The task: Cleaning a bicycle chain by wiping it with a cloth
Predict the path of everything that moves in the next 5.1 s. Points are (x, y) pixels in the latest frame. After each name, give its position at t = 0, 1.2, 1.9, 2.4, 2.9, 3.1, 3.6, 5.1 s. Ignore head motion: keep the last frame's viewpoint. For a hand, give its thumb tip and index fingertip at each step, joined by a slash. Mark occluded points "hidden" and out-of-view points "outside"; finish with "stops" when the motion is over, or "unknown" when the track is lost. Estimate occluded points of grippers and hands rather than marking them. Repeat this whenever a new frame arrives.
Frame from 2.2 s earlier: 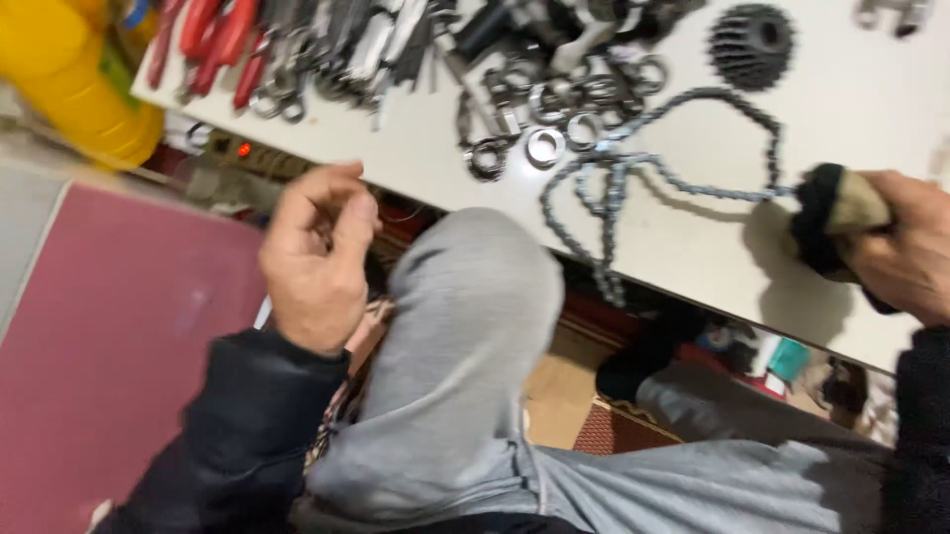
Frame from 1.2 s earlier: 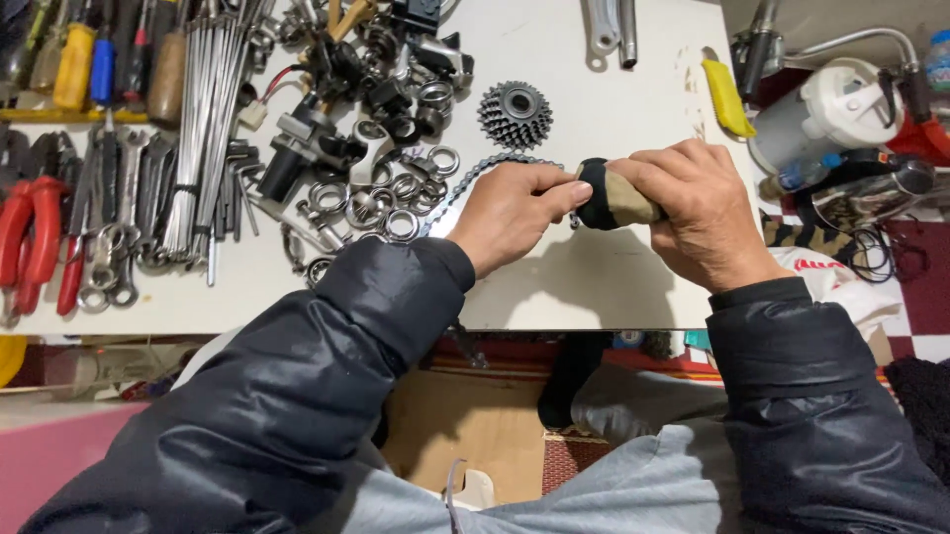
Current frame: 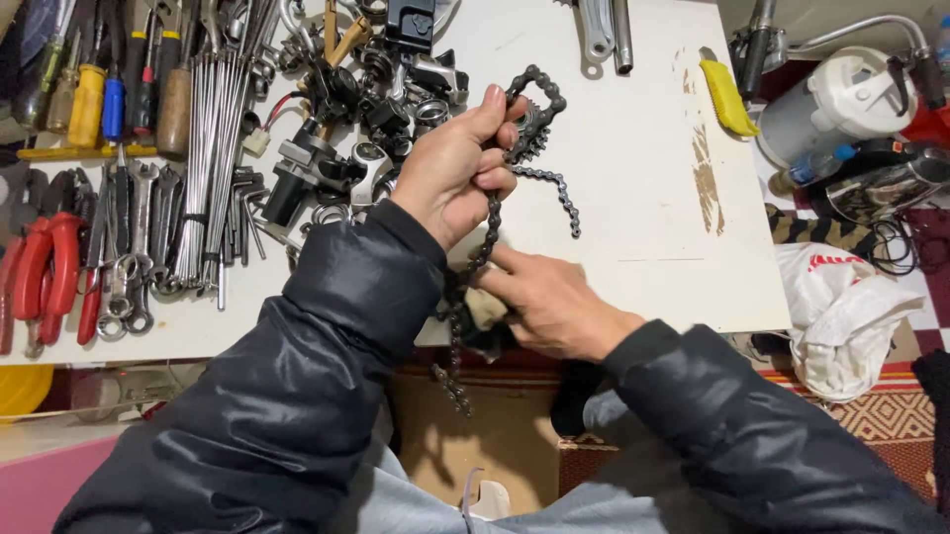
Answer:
metal bicycle chain: (493, 223) (578, 223) (540, 238) (572, 263) (554, 255) (555, 273) (596, 214) (510, 257)
tan and black cloth: (482, 314) (554, 284) (591, 261) (641, 221) (765, 191) (727, 206) (671, 219) (671, 219)
left hand: (491, 87)/(521, 105) (576, 104)/(604, 126) (569, 144)/(581, 161) (542, 297)/(523, 259) (509, 263)/(506, 265) (532, 267)/(522, 251) (583, 226)/(590, 219) (573, 171)/(582, 189)
right hand: (518, 310)/(488, 290) (579, 267)/(586, 253) (603, 220)/(594, 212) (663, 176)/(645, 157) (814, 157)/(806, 139) (775, 175)/(758, 166) (695, 187)/(681, 181) (695, 251)/(692, 203)

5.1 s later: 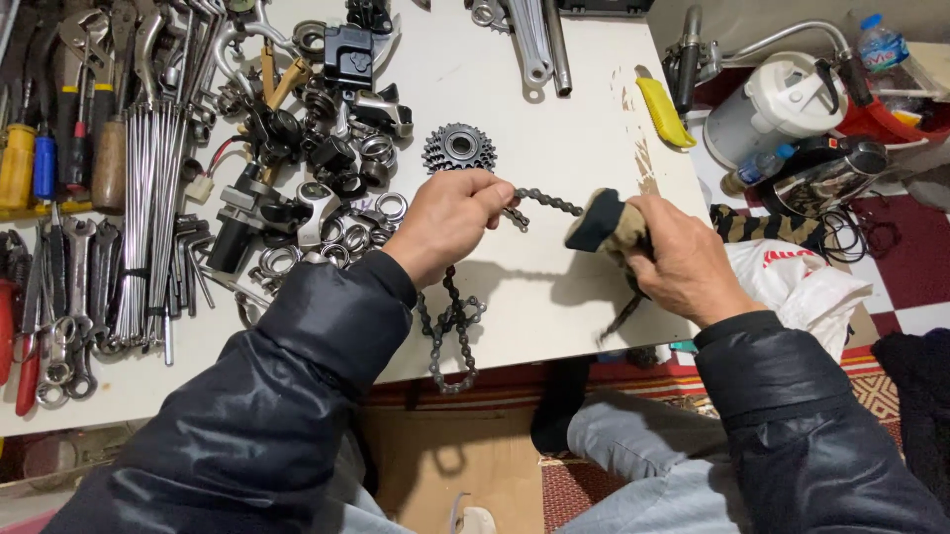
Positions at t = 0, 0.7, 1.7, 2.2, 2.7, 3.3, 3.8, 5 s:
metal bicycle chain: (450, 282) (445, 296) (446, 284) (436, 267) (450, 282) (427, 252) stops
tan and black cloth: (609, 227) (590, 228) (573, 240) (591, 226) (510, 226) (612, 251) (646, 218) (592, 241)
left hand: (502, 192)/(514, 207) (495, 202)/(487, 221) (482, 172)/(474, 197) (442, 155)/(451, 187) (470, 170)/(475, 195) (420, 134)/(432, 174) (419, 141)/(434, 178) (420, 135)/(432, 168)
right hand: (634, 256)/(626, 210) (624, 245)/(600, 200) (602, 265)/(586, 216) (602, 240)/(593, 203) (542, 248)/(526, 213) (642, 268)/(635, 244) (645, 235)/(634, 190) (613, 253)/(608, 239)

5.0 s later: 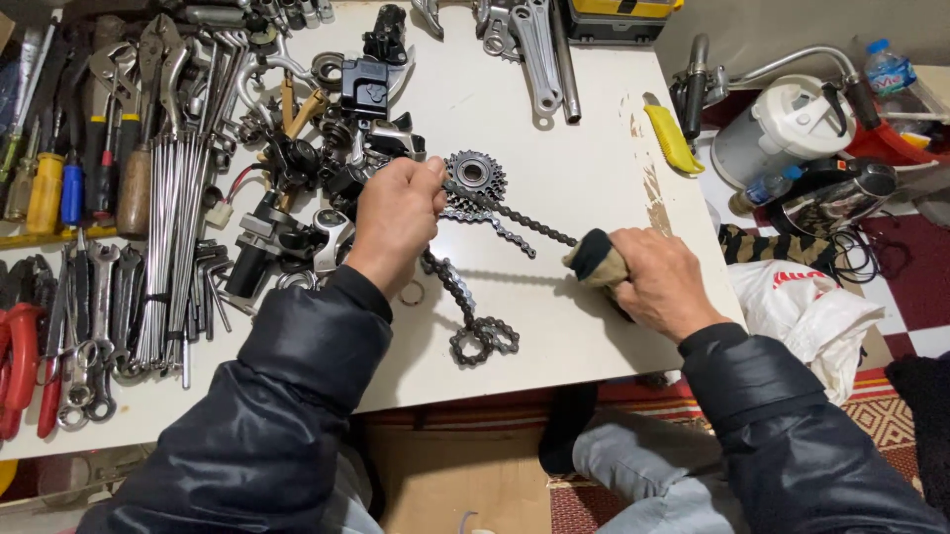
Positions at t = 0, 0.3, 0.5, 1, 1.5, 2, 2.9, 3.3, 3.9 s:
metal bicycle chain: (439, 268) (432, 265) (425, 267) (435, 273) (445, 282) (515, 261) (529, 282) (537, 283) (512, 329)
tan and black cloth: (598, 261) (614, 266) (636, 263) (574, 225) (514, 250) (601, 254) (672, 254) (583, 292) (543, 269)
left hand: (432, 161)/(443, 192) (407, 154)/(423, 178) (393, 159)/(413, 178) (438, 175)/(440, 192) (449, 183)/(452, 194) (513, 253)/(499, 261) (517, 297)/(513, 288) (519, 300)/(528, 293) (517, 300)/(524, 301)
right hand: (619, 274)/(614, 260) (641, 280)/(631, 258) (647, 275)/(639, 256) (585, 239)/(572, 187) (518, 274)/(519, 241) (634, 260)/(613, 231) (690, 271)/(698, 245) (576, 329)/(563, 274) (557, 279)/(556, 257)

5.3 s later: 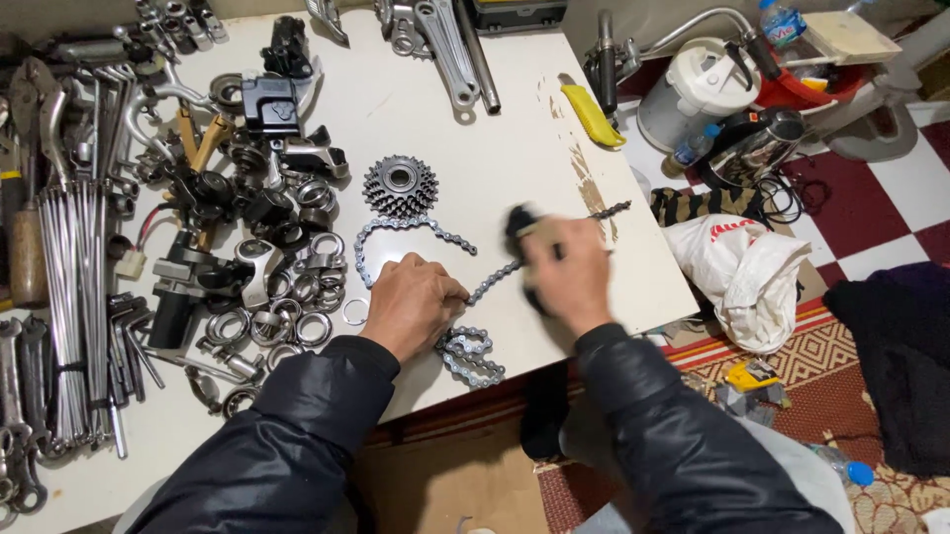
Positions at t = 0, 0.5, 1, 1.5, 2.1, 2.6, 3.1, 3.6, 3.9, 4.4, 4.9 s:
metal bicycle chain: (475, 295) (478, 290) (479, 290) (491, 288) (472, 345) (489, 271) (467, 347) (481, 258) (468, 244) (458, 234) (455, 236)
tan and black cloth: (528, 240) (613, 199) (514, 259) (631, 208) (503, 282) (527, 282) (497, 285) (549, 274) (586, 255) (592, 251) (535, 254)
left hand: (456, 306)/(463, 306) (462, 306)/(464, 303) (459, 305)/(461, 302) (483, 305)/(473, 286) (483, 290)/(485, 292) (463, 267)/(473, 274) (467, 276)/(468, 280) (463, 263)/(467, 266) (449, 249)/(452, 252) (437, 240)/(441, 246) (435, 243)/(447, 242)
right hand: (530, 240)/(539, 233) (615, 205)/(626, 195) (536, 269)/(524, 252) (638, 194)/(644, 193) (507, 291)/(483, 255) (553, 283)/(520, 262) (523, 290)/(484, 254) (572, 268)/(540, 237) (609, 256)/(593, 232) (588, 252)/(575, 215) (561, 257)/(539, 232)

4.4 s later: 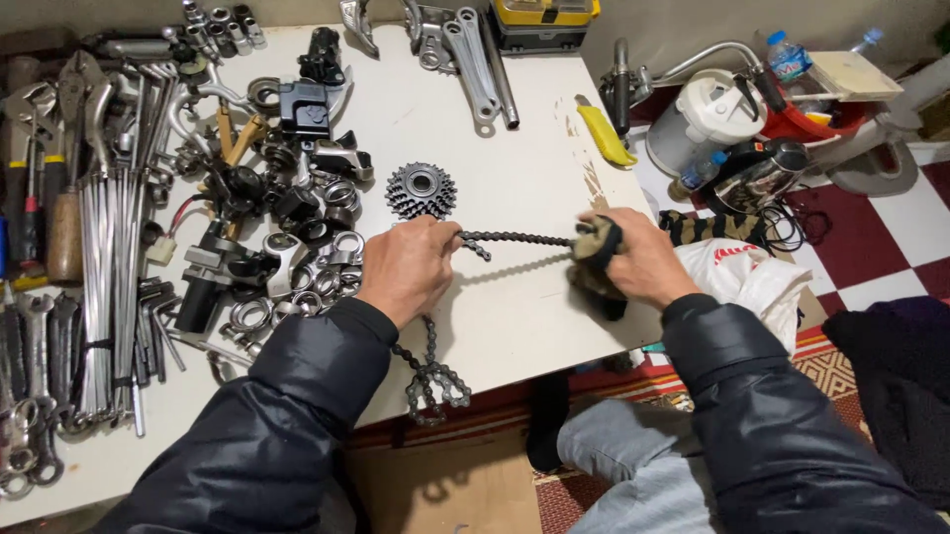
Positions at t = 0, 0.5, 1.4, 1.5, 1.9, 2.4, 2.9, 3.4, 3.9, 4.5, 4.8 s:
metal bicycle chain: (469, 236) (466, 239) (454, 219) (458, 221) (464, 228) stops
tan and black cloth: (595, 258) (540, 260) (615, 251) (616, 243) (602, 227) (505, 232) (540, 249) (504, 232) (553, 249) (510, 241) (510, 245)
left hand: (449, 240)/(453, 247) (449, 243)/(459, 243) (438, 221)/(447, 213) (443, 224)/(451, 215) (444, 232)/(457, 229) (450, 236)/(455, 243) (443, 231)/(449, 234) stops
right hand: (591, 259)/(581, 223) (565, 264)/(545, 239) (607, 227)/(605, 216) (610, 219)/(610, 212) (611, 191)/(631, 206) (497, 245)/(502, 180) (569, 253)/(535, 214) (519, 249)/(495, 180) (569, 257)/(551, 242) (543, 260)/(509, 198) (537, 262)/(525, 241)

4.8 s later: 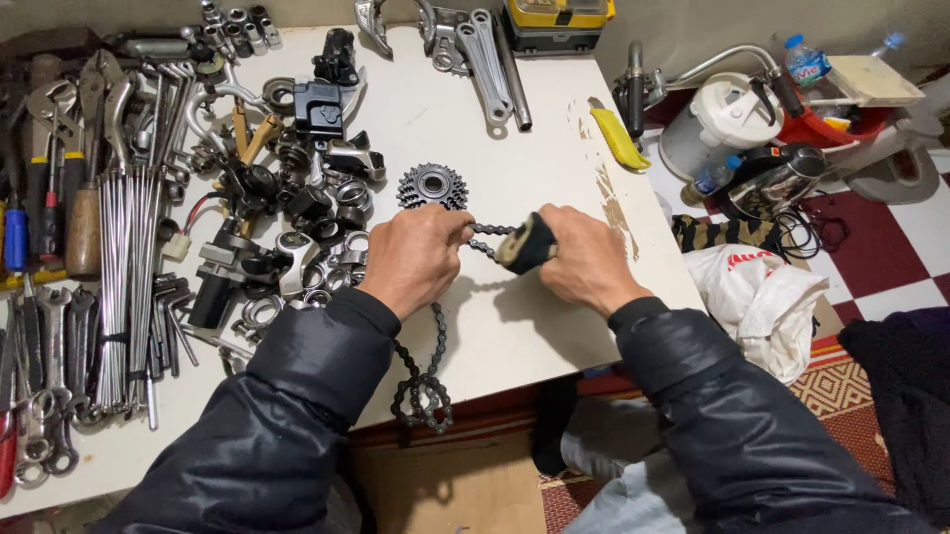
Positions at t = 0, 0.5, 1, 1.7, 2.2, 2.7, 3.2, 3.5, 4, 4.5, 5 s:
metal bicycle chain: (479, 228) (456, 210) (451, 215) (478, 286) (492, 293) (492, 292) (493, 292) (493, 293) (494, 294) (481, 283) (492, 294)
tan and black cloth: (527, 245) (605, 251) (580, 252) (566, 262) (559, 252) (581, 229) (530, 260) (622, 231) (588, 236) (500, 281) (608, 225)
left hand: (459, 228)/(471, 226) (439, 209)/(449, 202) (433, 219)/(438, 221) (460, 282)/(461, 281) (477, 294)/(477, 287) (477, 300)/(477, 293) (475, 303)/(474, 301) stops
right hand: (554, 263)/(542, 241) (618, 263)/(609, 241) (585, 269)/(594, 225) (583, 282)/(584, 244) (573, 272)/(564, 233) (591, 244)/(591, 220) (550, 275)/(540, 247) (632, 245)/(634, 227) (599, 251)/(600, 236) (516, 294)/(503, 267) (615, 239)/(618, 219)

